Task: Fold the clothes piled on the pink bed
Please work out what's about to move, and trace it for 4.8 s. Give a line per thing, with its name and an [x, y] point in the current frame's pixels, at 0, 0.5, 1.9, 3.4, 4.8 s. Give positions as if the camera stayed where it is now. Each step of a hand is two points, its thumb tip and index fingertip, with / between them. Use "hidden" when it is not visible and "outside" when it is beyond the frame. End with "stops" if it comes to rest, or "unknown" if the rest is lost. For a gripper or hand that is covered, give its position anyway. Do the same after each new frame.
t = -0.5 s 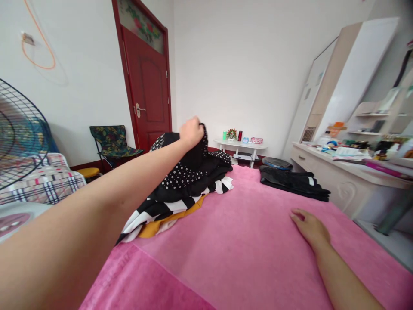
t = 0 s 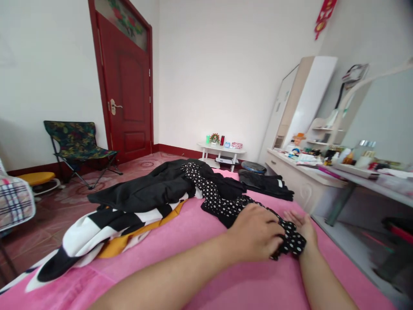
black dress with polka-dot sleeves: [232, 200] [235, 207] [239, 209] [251, 230] [272, 222]
left hand: [278, 239]/[282, 232] [226, 212]/[225, 206] [201, 170]/[199, 165] [212, 200]/[208, 184] [212, 139]/[214, 137]
right hand: [305, 211]/[286, 209] [256, 208]/[258, 201] [275, 183]/[282, 171] [317, 186]/[289, 195] [367, 139]/[374, 128]

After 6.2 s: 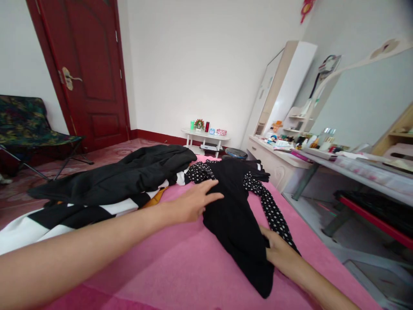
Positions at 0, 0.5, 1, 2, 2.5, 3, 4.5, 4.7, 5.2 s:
black dress with polka-dot sleeves: [234, 207] [224, 194] [226, 188] [215, 233] [218, 238] [221, 245] [213, 218] [209, 216] [210, 216]
left hand: [202, 203]/[222, 194] [201, 192]/[197, 200] [213, 197]/[207, 203] [178, 217]/[171, 218] unknown
right hand: [246, 245]/[238, 224] [237, 245]/[230, 206] [211, 215]/[216, 199] outside/[276, 278] unknown

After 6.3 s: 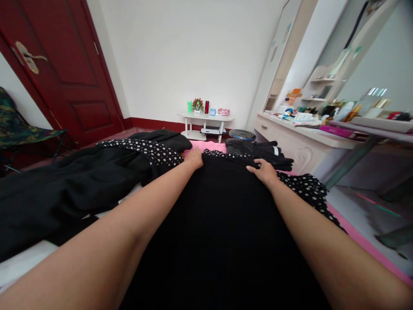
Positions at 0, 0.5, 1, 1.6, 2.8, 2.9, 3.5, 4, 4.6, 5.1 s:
black dress with polka-dot sleeves: [226, 226] [225, 232] [223, 261] [218, 272] [227, 276] [237, 271] [239, 251] [228, 222] [231, 221] [233, 225]
left hand: [200, 163]/[199, 153] [216, 163]/[210, 150] [226, 179]/[216, 168] [163, 231]/[174, 216] [213, 229]/[209, 208] [229, 219]/[224, 194] [229, 210]/[222, 190] [229, 206]/[222, 187] unknown
right hand: [248, 166]/[256, 161] [243, 164]/[252, 152] [232, 173]/[241, 167] [259, 199]/[266, 189] [260, 200]/[267, 190] [261, 200]/[267, 190] [257, 193]/[261, 191] [242, 150]/[247, 147] [235, 153]/[242, 153] [235, 169]/[241, 168]

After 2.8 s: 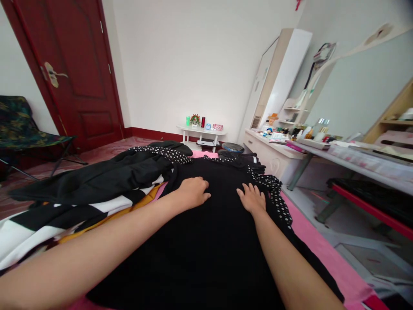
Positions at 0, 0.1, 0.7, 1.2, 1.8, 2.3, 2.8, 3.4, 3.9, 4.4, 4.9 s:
black dress with polka-dot sleeves: [216, 232] [222, 231] [224, 221] [217, 205] [220, 208] [222, 210] [220, 207] [222, 212] [219, 223] [207, 220] [205, 218]
left hand: [209, 195]/[206, 187] [218, 194]/[216, 182] [218, 192]/[214, 182] [218, 190]/[215, 180] unknown
right hand: [239, 189]/[244, 184] [239, 189]/[244, 184] [238, 185]/[241, 184] [229, 157]/[233, 156] [224, 159]/[230, 160] [224, 171]/[228, 170] [225, 168]/[221, 166] [220, 170]/[223, 167] [226, 184]/[231, 179] [229, 187]/[232, 182] [230, 187]/[232, 183]

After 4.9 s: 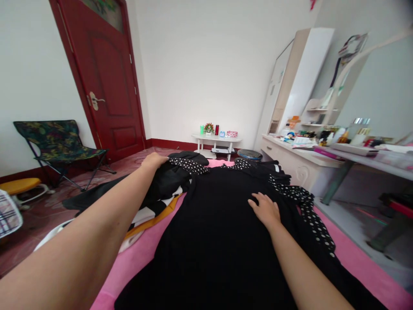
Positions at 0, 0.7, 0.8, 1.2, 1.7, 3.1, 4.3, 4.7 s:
black dress with polka-dot sleeves: [226, 234] [227, 234] [229, 236] [228, 237] [226, 237] [248, 229] [237, 212] [234, 206]
left hand: [171, 159]/[163, 163] [220, 151]/[229, 145] [239, 175]/[248, 172] [209, 197]/[215, 191] [176, 244]/[168, 239] [230, 248]/[226, 254] [214, 197]/[209, 199] [210, 198]/[212, 192]
right hand: [251, 200]/[253, 195] [254, 191]/[250, 191] [240, 200]/[238, 204] [236, 203]/[233, 200] [228, 186]/[238, 175] [241, 179]/[237, 174] [226, 173]/[227, 164] [220, 162]/[219, 160]

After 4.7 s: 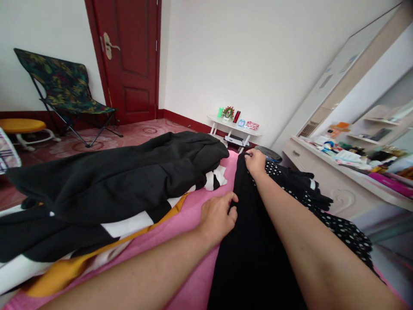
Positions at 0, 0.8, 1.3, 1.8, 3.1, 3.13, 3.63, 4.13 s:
black dress with polka-dot sleeves: [258, 226] [270, 240] [266, 251] [298, 307] [271, 257] [269, 255] [269, 254] [285, 272]
left hand: [233, 209]/[236, 201] [234, 209]/[237, 204] [235, 212]/[237, 208] outside/[278, 293] [253, 206]/[252, 190] [254, 207]/[251, 190] [261, 211]/[256, 197] [260, 211]/[257, 198]
right hand: [246, 158]/[244, 156] [271, 179]/[274, 183] [251, 187]/[249, 180] [274, 220]/[264, 204] [268, 195]/[264, 195] [268, 191]/[263, 190] [262, 190]/[259, 185] [327, 217]/[331, 226]

